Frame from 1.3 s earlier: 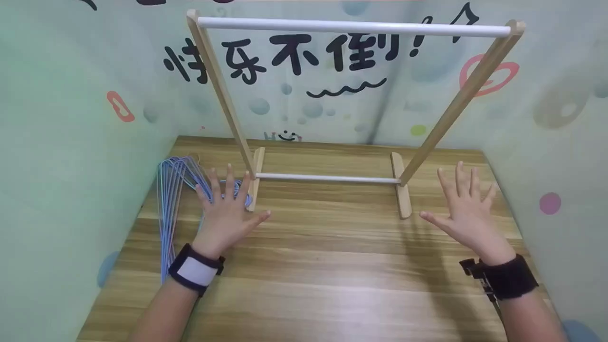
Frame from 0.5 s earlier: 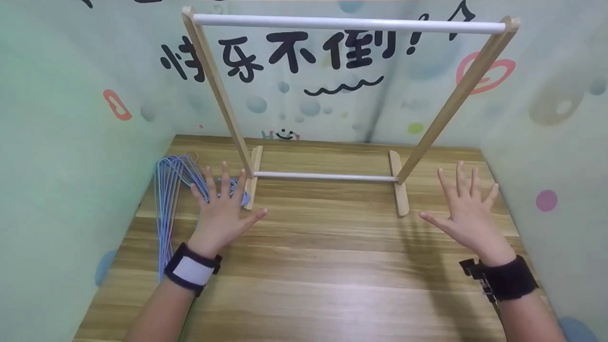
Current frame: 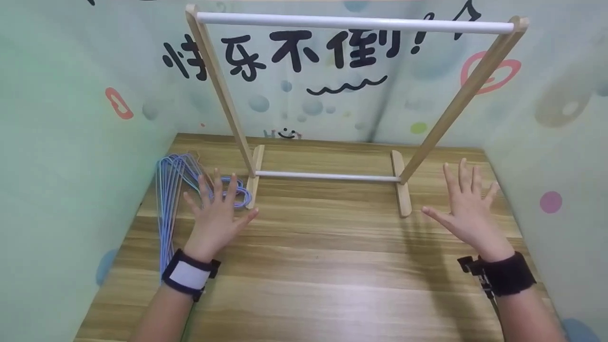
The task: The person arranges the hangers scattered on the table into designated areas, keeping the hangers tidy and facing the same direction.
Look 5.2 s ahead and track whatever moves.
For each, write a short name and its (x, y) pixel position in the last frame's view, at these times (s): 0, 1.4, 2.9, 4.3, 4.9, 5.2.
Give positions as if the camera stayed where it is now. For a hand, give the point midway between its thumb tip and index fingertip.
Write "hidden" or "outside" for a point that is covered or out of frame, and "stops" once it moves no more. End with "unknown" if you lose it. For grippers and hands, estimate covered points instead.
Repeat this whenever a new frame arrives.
light blue wire hanger: hidden (181, 213) (189, 203) (214, 143) (220, 111) (222, 105)
left hand: (244, 185) (194, 236) (171, 235) (185, 172) (191, 126) (196, 117)
right hand: (432, 179) (435, 115) stops

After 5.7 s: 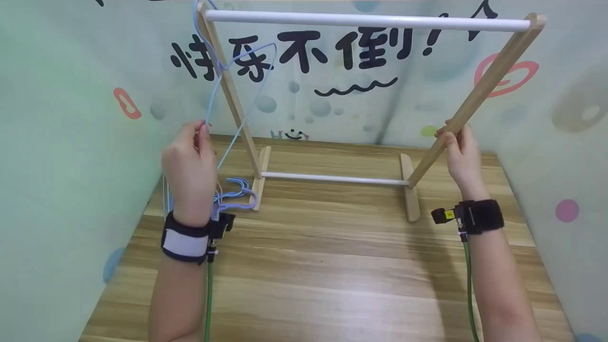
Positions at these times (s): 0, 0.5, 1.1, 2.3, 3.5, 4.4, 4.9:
light blue wire hanger: hidden hidden hidden hidden (189, 215) (224, 226) (245, 222)
left hand: (205, 119) (207, 123) (209, 129) (172, 187) (192, 221) (217, 242) (238, 242)

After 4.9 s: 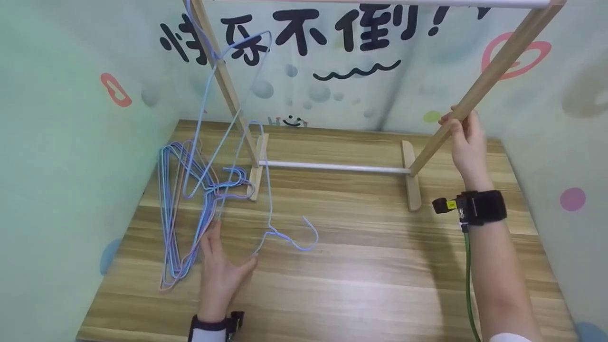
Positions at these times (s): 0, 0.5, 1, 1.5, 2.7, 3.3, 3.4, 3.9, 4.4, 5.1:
light blue wire hanger: (243, 213) (264, 186) (273, 149) (263, 109) (261, 96) (262, 100) (262, 101) (261, 101) (258, 103) (246, 104)
left hand: (236, 233) (250, 200) (260, 167) (258, 127) (260, 97) (260, 104) (260, 105) (258, 103) (251, 109) (245, 124)

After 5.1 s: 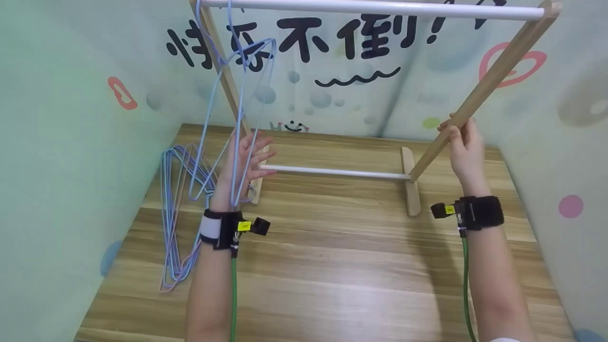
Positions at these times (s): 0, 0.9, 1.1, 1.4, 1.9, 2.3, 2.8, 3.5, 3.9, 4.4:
light blue wire hanger: hidden hidden hidden hidden (189, 209) (188, 209) (189, 204) (188, 190) (194, 185) (190, 183)
pink wire hanger: (189, 207) (189, 207) (189, 207) (189, 207) (189, 207) (189, 207) (189, 210) (185, 199) (188, 203) (197, 222)
left hand: (248, 126) (244, 182) (229, 188) (210, 194) (197, 202) (196, 204) (196, 202) (196, 191) (199, 194) (192, 190)

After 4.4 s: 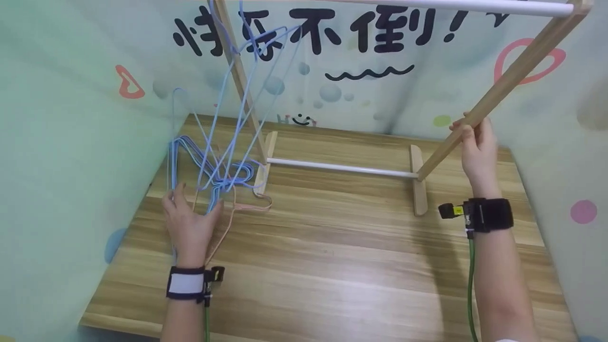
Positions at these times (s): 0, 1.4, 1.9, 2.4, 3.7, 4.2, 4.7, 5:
light blue wire hanger: (199, 179) (252, 187) (256, 188) (282, 193) (303, 146) (296, 118) (295, 105) (296, 108)
left hand: (202, 186) (264, 199) (269, 182) (293, 193) (303, 132) (293, 93) (289, 78) (291, 83)

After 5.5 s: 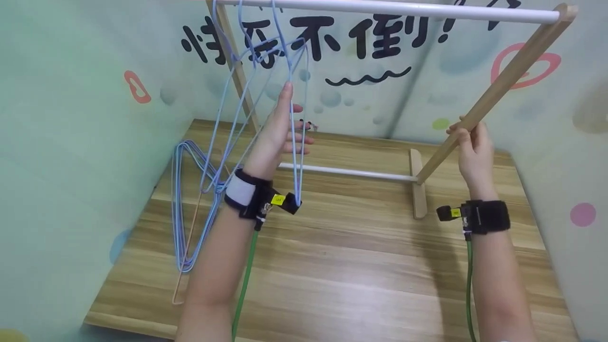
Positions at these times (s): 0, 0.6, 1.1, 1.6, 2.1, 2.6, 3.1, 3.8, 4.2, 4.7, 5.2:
light blue wire hanger: (298, 113) (292, 111) (282, 110) stops
pink wire hanger: (207, 219) (207, 219) (207, 219) (207, 219) (207, 219) (207, 219) (207, 219) (211, 218) (217, 215) (228, 202) (250, 190)
left hand: (295, 91) (291, 105) (282, 116) (277, 130) (281, 171) (241, 182) (225, 198) (218, 206) (221, 205) (233, 192) (264, 187)

